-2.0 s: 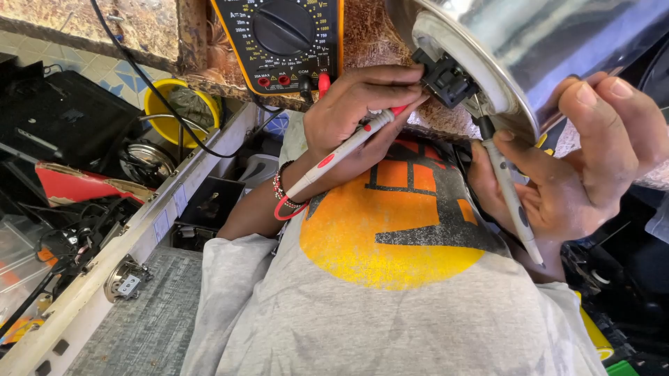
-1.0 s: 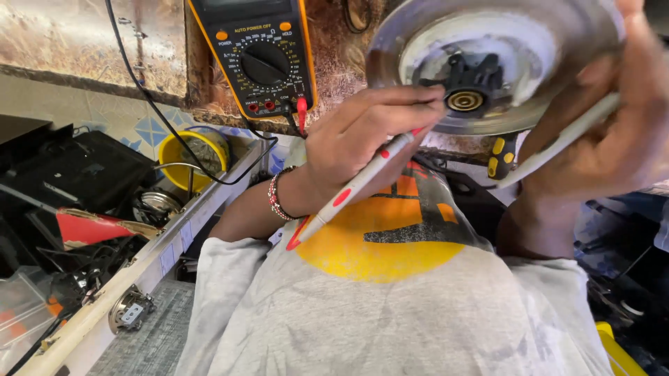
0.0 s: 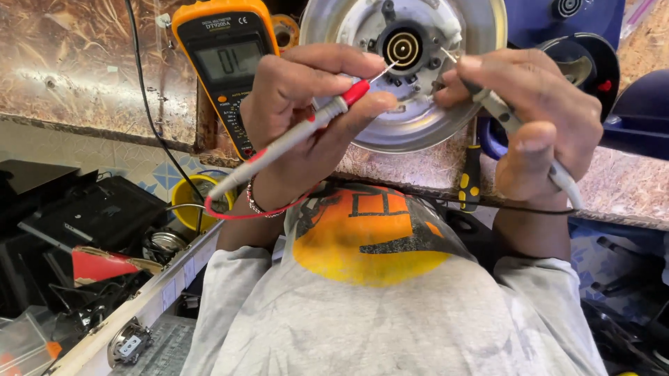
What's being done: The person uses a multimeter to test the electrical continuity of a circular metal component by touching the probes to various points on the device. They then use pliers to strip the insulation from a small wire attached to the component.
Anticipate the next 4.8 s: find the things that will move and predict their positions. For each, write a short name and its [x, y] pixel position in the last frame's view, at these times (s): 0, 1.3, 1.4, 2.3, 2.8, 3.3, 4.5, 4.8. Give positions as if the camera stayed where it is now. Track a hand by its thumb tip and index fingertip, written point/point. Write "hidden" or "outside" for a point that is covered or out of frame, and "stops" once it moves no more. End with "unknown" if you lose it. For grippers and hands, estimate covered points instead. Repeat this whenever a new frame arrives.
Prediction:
grey test probe with red tip: [293, 136] [294, 114] [302, 117] [305, 131] [302, 134] [297, 128] [301, 120] [301, 118]
grey test probe with black tip: [512, 125] [503, 120] [506, 116] [490, 131] [492, 133] [500, 131] [466, 151] [442, 160]
left hand: [385, 98]/[335, 85] [362, 70]/[361, 55] [372, 70]/[369, 60] [369, 75]/[367, 71] [365, 78]/[369, 74] [357, 75]/[367, 68] [362, 67]/[367, 64] [367, 63]/[368, 62]
right hand: [536, 140]/[459, 73] [456, 96]/[471, 70] [465, 103]/[467, 72] [437, 118]/[436, 85] [438, 119]/[437, 86] [438, 112]/[438, 83] [421, 133]/[441, 121] [432, 170]/[418, 127]

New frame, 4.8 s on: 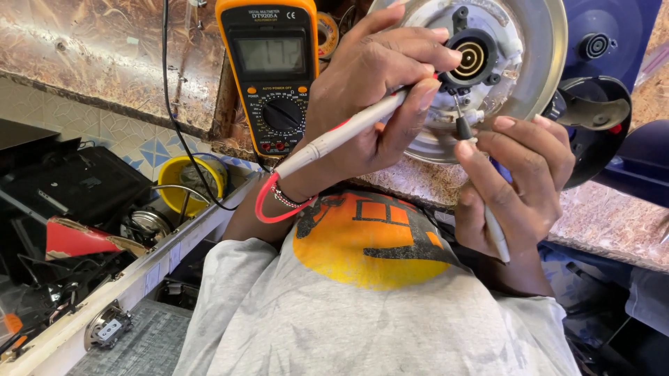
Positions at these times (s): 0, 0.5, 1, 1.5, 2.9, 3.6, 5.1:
grey test probe with red tip: [350, 127] [352, 133] [350, 141] [352, 160] [358, 139] [346, 134] [344, 140]
grey test probe with black tip: [481, 186] [485, 165] [488, 172] [485, 177] [484, 177] [483, 177] [483, 221]
left hand: [429, 83]/[429, 82] [428, 86]/[425, 85] [422, 85]/[423, 82] [426, 86]/[426, 86] [442, 73]/[438, 75] [433, 75]/[430, 71] [448, 101]/[435, 88]
right hand: [471, 196]/[458, 149] [476, 198]/[470, 168] [481, 198]/[477, 168] [482, 192]/[472, 167] [489, 192]/[471, 169] [490, 190]/[471, 168] [540, 298]/[495, 204]

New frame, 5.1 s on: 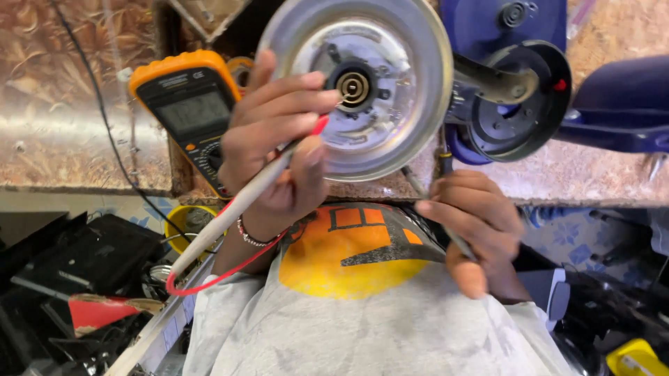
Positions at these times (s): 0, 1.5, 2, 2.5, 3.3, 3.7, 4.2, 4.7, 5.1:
grey test probe with red tip: [251, 195] [373, 179] [353, 184] stops
grey test probe with black tip: [439, 217] [380, 194] stops
orange and grey long-nose pliers: hidden outside [631, 308] [610, 205] [469, 75] [456, 75] [429, 99] [390, 126] [423, 88]
left hand: [311, 150]/[310, 133] [370, 200]/[387, 169] [392, 278]/[416, 256] [348, 142]/[327, 71] [378, 130]/[355, 60] [379, 132]/[347, 68] [377, 131]/[346, 65] [375, 137]/[348, 81] [381, 134]/[361, 70]

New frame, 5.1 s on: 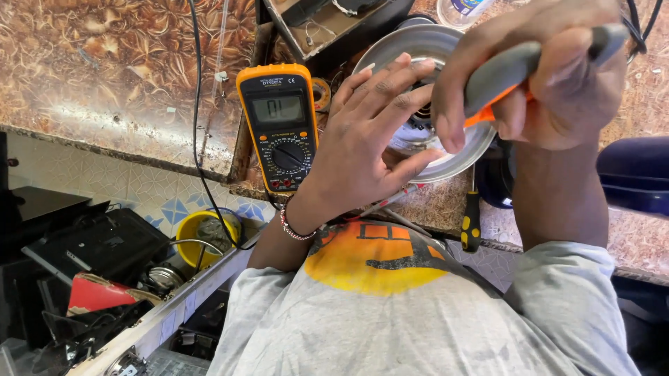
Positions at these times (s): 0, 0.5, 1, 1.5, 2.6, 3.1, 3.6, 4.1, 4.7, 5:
orange and grey long-nose pliers: [507, 89] [518, 101] [514, 104] [513, 110] [519, 112] [518, 105] [511, 106] [508, 114] [514, 126] [516, 119]
left hand: [441, 147]/[437, 94] [441, 145]/[434, 93] [442, 147]/[437, 92] [444, 145]/[440, 86] [449, 143]/[438, 88] stops
right hand: [571, 50]/[509, 128] [592, 72]/[480, 113] [555, 73]/[475, 113] [551, 92]/[460, 93] [528, 105]/[465, 116] [574, 78]/[521, 37] [559, 85]/[529, 36] [525, 98]/[480, 50] [503, 111]/[435, 107] [513, 114]/[443, 122]

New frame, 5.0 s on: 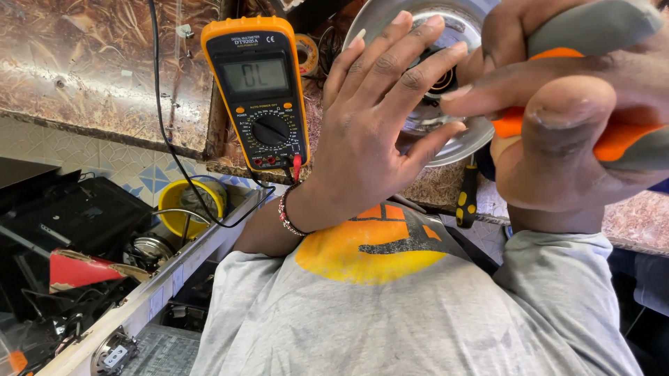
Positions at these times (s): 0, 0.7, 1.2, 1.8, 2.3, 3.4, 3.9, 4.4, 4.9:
stainless steel kettle body: [432, 76] [438, 75] [438, 76] [434, 78] [432, 80] [430, 75] [441, 80] [447, 79] [442, 78]
orange and grey long-nose pliers: [554, 99] [545, 93] [547, 100] [540, 100] [537, 99] hidden hidden outside [572, 112]
left hand: [466, 118]/[459, 52] [467, 118]/[459, 53] [467, 116]/[459, 54] [465, 120]/[458, 55] [465, 121]/[456, 57] [457, 112]/[459, 55] [449, 122]/[469, 61] [453, 120]/[461, 61] [461, 128]/[469, 58]
right hand: [576, 103]/[460, 99] [612, 92]/[542, 9] [626, 90]/[553, 12] [609, 89]/[532, 21] [590, 87]/[513, 29] unknown

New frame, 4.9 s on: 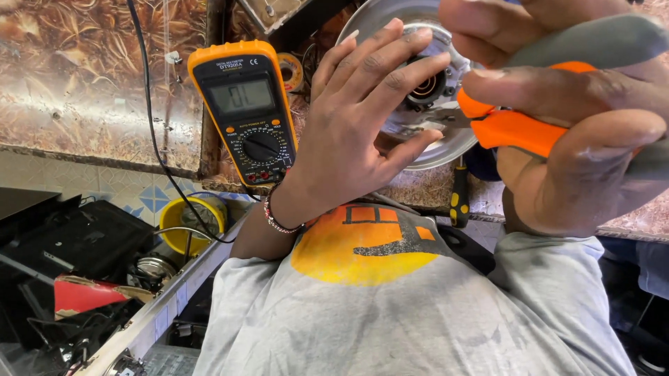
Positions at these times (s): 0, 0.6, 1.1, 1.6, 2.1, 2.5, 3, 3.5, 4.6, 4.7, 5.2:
stainless steel kettle body: [420, 80] [420, 81] [421, 81] [419, 83] [421, 82] [422, 81] [423, 84] [425, 83] [427, 89] [432, 93] [427, 88]
orange and grey long-nose pliers: [533, 104] [531, 99] [524, 91] [517, 115] [520, 107] [525, 107] [544, 74] [534, 98] [542, 107] [557, 120] [546, 119]
left hand: [443, 126]/[444, 60] [443, 124]/[441, 61] [445, 126]/[441, 60] [446, 128]/[443, 62] [446, 124]/[443, 62] [446, 125]/[444, 63] [446, 125]/[447, 64] [449, 126]/[447, 63] [450, 131]/[451, 70] [455, 135]/[457, 76] [452, 131]/[450, 68]
right hand: [638, 131]/[472, 85] [598, 104]/[486, 49] [600, 74]/[490, 42] [550, 136]/[451, 75] [606, 104]/[488, 50] [584, 100]/[480, 62] [628, 107]/[490, 152] [636, 96]/[524, 57] [587, 107]/[488, 104] [569, 183]/[543, 164] [640, 138]/[539, 120]

